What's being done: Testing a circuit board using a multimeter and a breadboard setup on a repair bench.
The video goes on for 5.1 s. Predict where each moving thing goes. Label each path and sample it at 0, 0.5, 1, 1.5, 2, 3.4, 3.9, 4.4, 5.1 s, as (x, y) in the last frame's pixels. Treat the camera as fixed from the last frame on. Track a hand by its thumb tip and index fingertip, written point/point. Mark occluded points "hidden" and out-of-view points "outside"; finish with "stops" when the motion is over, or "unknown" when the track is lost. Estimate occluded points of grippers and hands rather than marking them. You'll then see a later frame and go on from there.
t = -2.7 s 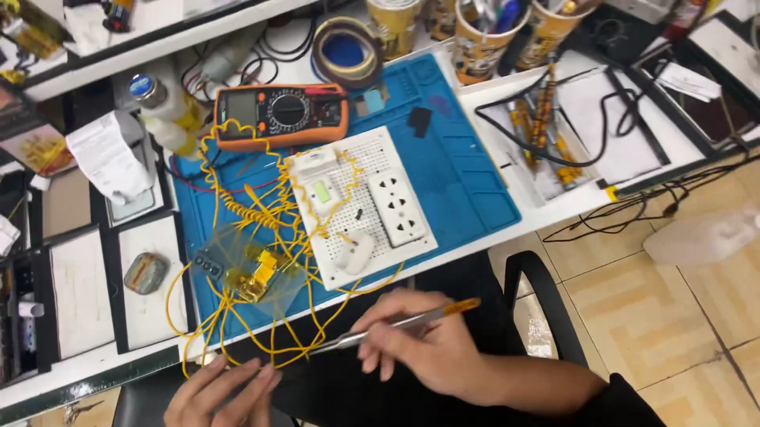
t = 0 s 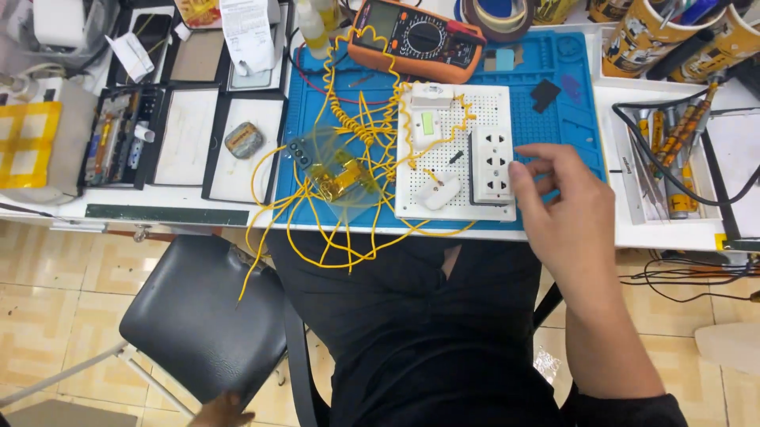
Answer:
green phone back cover with amber tape: (335, 173) (335, 173) (335, 173) (335, 173) (335, 173) (332, 173) (324, 161) (137, 132) (170, 124)
coiled yellow wire: (362, 125) (362, 125) (362, 125) (353, 94) (371, 72) (399, 75) (400, 71) (401, 68) (379, 62)
right hand: (515, 170)/(520, 153) (440, 67)/(434, 61) (426, 122)/(419, 126) (431, 100)/(417, 94) (451, 110)/(452, 102) (494, 16)/outside unknown

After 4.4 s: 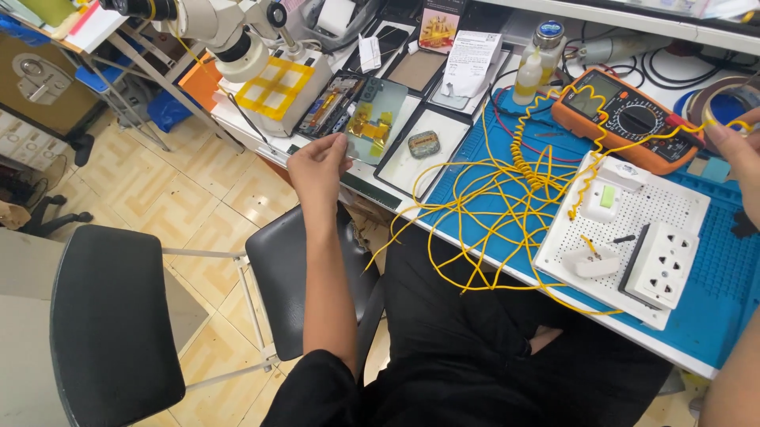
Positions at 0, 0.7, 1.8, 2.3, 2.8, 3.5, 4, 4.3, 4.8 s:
green phone back cover with amber tape: (374, 122) (386, 122) (497, 141) (497, 141) (497, 141) (497, 141) hidden hidden hidden
coiled yellow wire: (600, 145) (604, 139) outside outside outside outside outside (754, 171) (745, 169)
left hand: (344, 136)/(343, 134) (363, 114)/(351, 116) (710, 122)/(721, 117) (715, 107)/(716, 104) (688, 135)/(694, 139) (696, 117)/(711, 112) (702, 117)/(721, 120) (691, 120)/(709, 122) (687, 119)/(701, 119)
right hand: (714, 125)/(737, 127) (709, 123)/(735, 133) outside (751, 119)/(715, 133) (759, 121)/(754, 125) (752, 134)/(721, 156) outside outside outside

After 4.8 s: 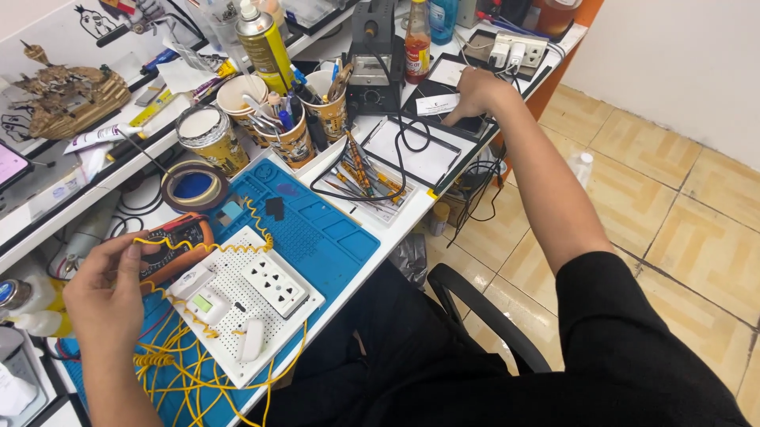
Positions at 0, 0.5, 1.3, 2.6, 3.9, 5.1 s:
black smartphone with white label: (445, 109) (462, 78) (464, 91) (462, 81) (449, 112) (449, 112)
black charging cable: (477, 196) (477, 196) (477, 196) (477, 196) (488, 171) (506, 214)
right hand: (440, 126)/(465, 92) (448, 104)/(480, 60) (446, 110)/(485, 67) (446, 112)/(480, 66) (494, 129)/(495, 129) (541, 164)/(544, 172)

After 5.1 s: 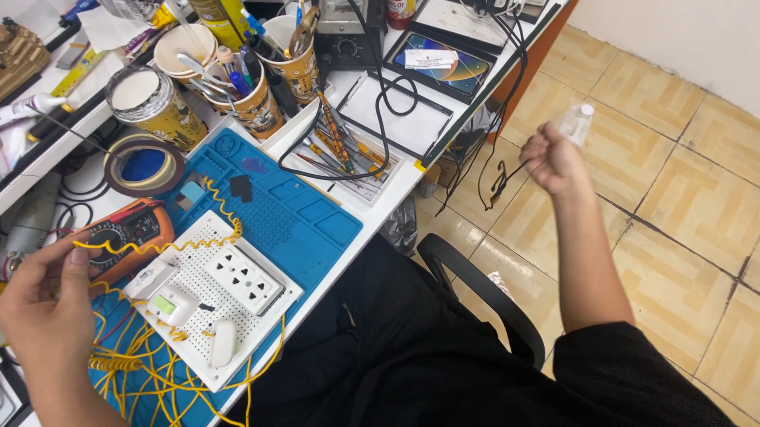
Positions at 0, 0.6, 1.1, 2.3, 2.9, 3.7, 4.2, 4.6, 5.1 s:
coiled yellow wire: (119, 249) (113, 248) (100, 255) (84, 228) (92, 222) (74, 248) (54, 238) (82, 227) (55, 217)
black charging cable: (501, 180) (494, 208) (483, 146) hidden hidden (462, 174) stops
left hand: (75, 249)/(80, 237) (70, 251)/(72, 238) (70, 259)/(69, 242) (78, 242)/(72, 228) (71, 240)/(70, 229) (67, 247)/(57, 248) (49, 250)/(40, 234) (88, 256)/(82, 225) (63, 252)/(49, 227)
right hand: (542, 123)/(545, 132) (495, 176)/(484, 183) (495, 74)/(503, 74) (96, 215)/(116, 223) (114, 191)/(110, 199) (103, 234)/(120, 261) (96, 209)/(110, 232) (94, 165)/(104, 188) (83, 140)/(98, 164)

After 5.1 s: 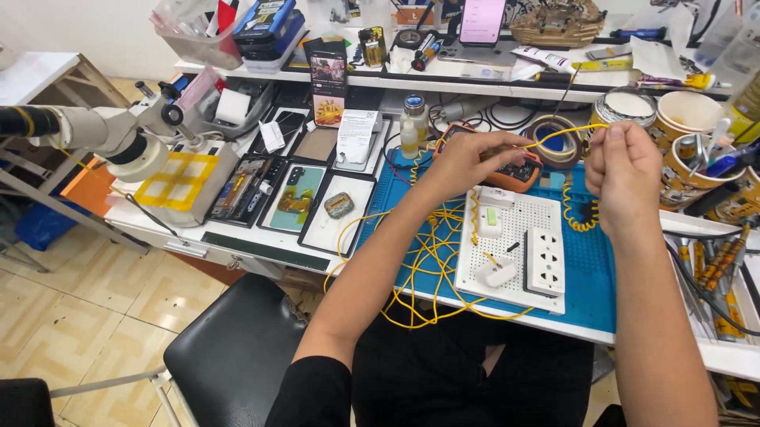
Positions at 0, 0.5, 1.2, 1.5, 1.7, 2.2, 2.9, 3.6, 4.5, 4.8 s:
coiled yellow wire: (540, 142) (555, 179) (514, 150) (519, 168) (515, 179) (522, 163) (530, 154) (510, 172) (520, 175) (520, 171)
left hand: (520, 159)/(531, 143) (541, 196)/(533, 195) (495, 132)/(505, 123) (528, 181)/(512, 195) (532, 208)/(544, 185) (515, 151)/(521, 152) (512, 173)/(537, 145) (513, 173)/(502, 170) (526, 175)/(532, 166) (521, 171)/(521, 167)
right hand: (613, 126)/(598, 142) (620, 125)/(604, 147) (542, 166)/(528, 180) (569, 145)/(552, 161) (557, 150)/(541, 167) (533, 175)/(522, 199) (547, 168)/(534, 187) (531, 175)/(524, 168) (528, 187)/(517, 185) (537, 172)/(520, 184)

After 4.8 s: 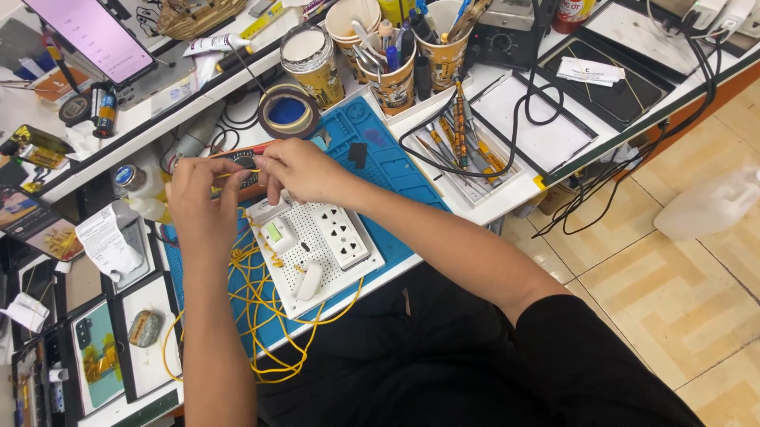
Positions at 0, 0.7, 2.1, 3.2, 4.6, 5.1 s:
coiled yellow wire: (243, 173) (240, 164) (237, 170) (215, 165) (236, 170) (233, 176)
thin wooden-handled tool: hidden hidden outside (393, 40) stops
left hand: (246, 171)/(239, 170) (225, 166)/(223, 163) (227, 175)/(227, 173) (206, 168)/(206, 175) (213, 173)/(228, 164) (231, 175)/(228, 178)
right hand: (258, 163)/(257, 182) (411, 175)/(413, 163) outside (222, 158)/(218, 166) (239, 153)/(255, 180) (242, 165)/(253, 164)

